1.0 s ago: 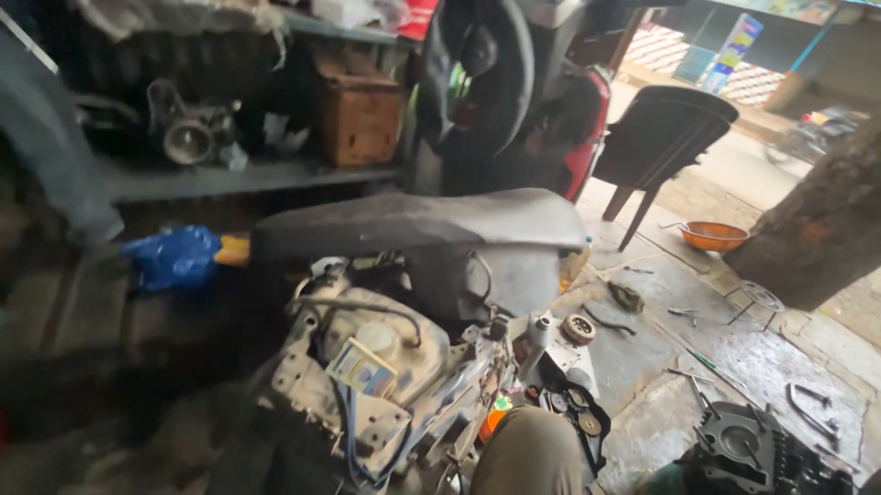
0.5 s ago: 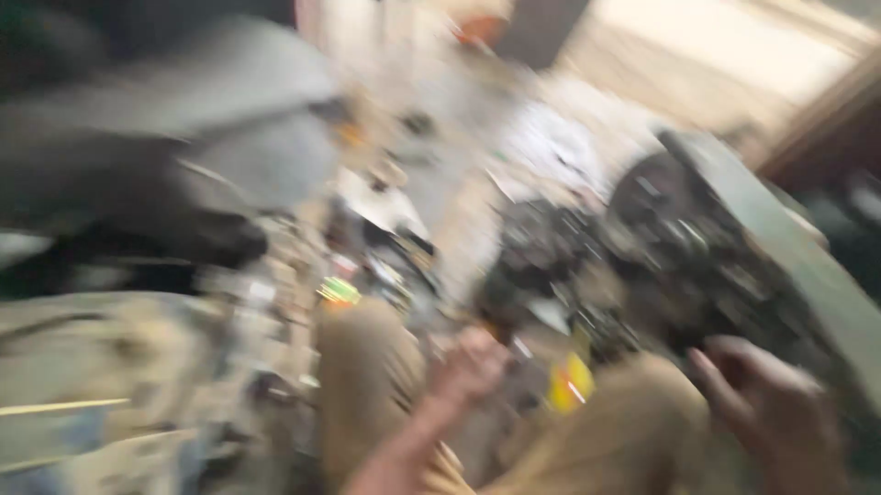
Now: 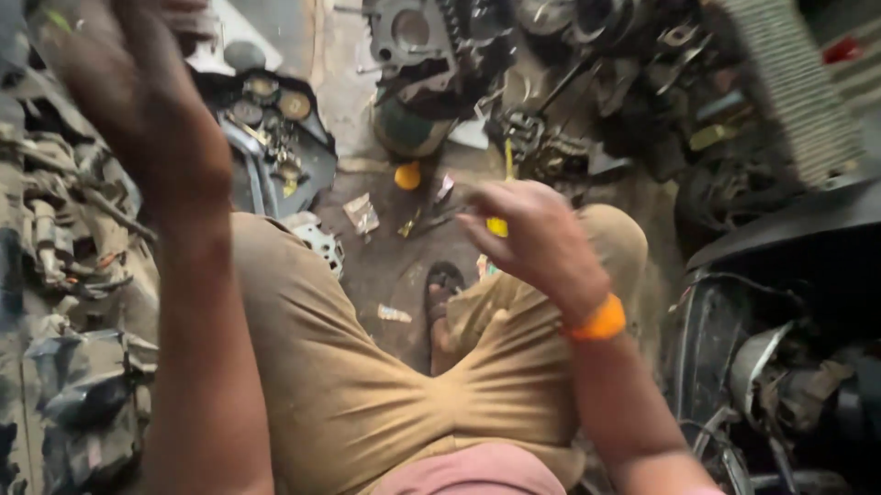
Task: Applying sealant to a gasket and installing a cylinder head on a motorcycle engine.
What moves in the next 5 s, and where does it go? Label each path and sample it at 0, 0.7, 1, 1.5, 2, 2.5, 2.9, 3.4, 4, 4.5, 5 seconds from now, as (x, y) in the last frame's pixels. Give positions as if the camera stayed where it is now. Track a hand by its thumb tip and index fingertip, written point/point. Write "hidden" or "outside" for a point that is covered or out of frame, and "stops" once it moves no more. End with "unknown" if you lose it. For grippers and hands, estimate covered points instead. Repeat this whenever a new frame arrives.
silver cylinder head with black intake pipe: (315, 245) (315, 245) (296, 241) (293, 253) (273, 174) (349, 142) (444, 140) (482, 63) (470, 5) (469, 16) (386, 63)
left hand: (166, 16)/(215, 52) (136, 24)/(181, 53) (132, 38)/(179, 74) (153, 58)/(197, 86) (76, 76)/(94, 75) (121, 279)/(62, 234) (282, 274)/(148, 186) (304, 112)/(207, 26) (343, 87)/outside (342, 126)/(199, 6) (208, 100)/(220, 97)
right hand: (460, 223)/(468, 199) (286, 286)/(311, 216) (298, 270)/(328, 245) (315, 280)/(315, 264) (301, 219)/(288, 194) (320, 201)/(287, 169) (350, 195)/(343, 197) (381, 178)/(319, 150) (383, 167)/(300, 110) (407, 153)/(312, 126) (369, 171)/(293, 101)

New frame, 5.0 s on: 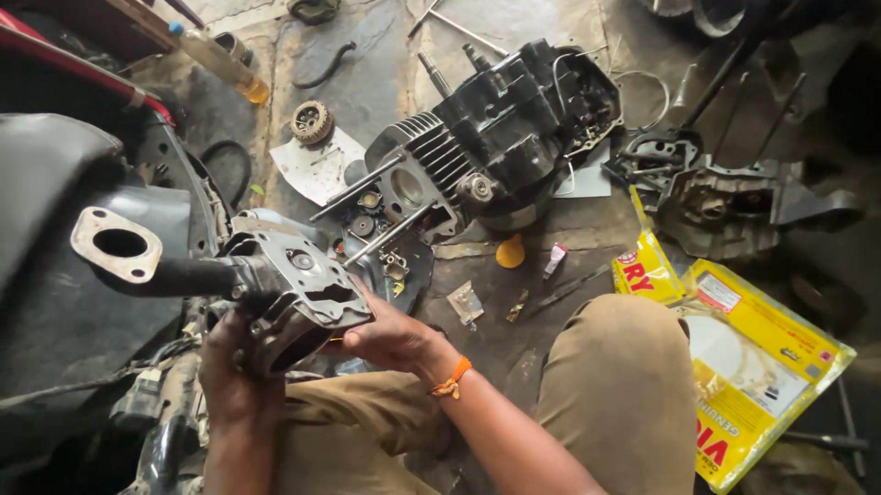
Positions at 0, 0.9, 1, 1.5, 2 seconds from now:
left hand: (232, 317)/(259, 295) (213, 325)/(229, 310) (202, 325)/(224, 307) (208, 336)/(233, 316) (242, 315)/(247, 291)
right hand: (352, 339)/(317, 269) (364, 343)/(340, 292) (364, 346)/(337, 305) (369, 349)/(335, 310) (363, 341)/(332, 287)

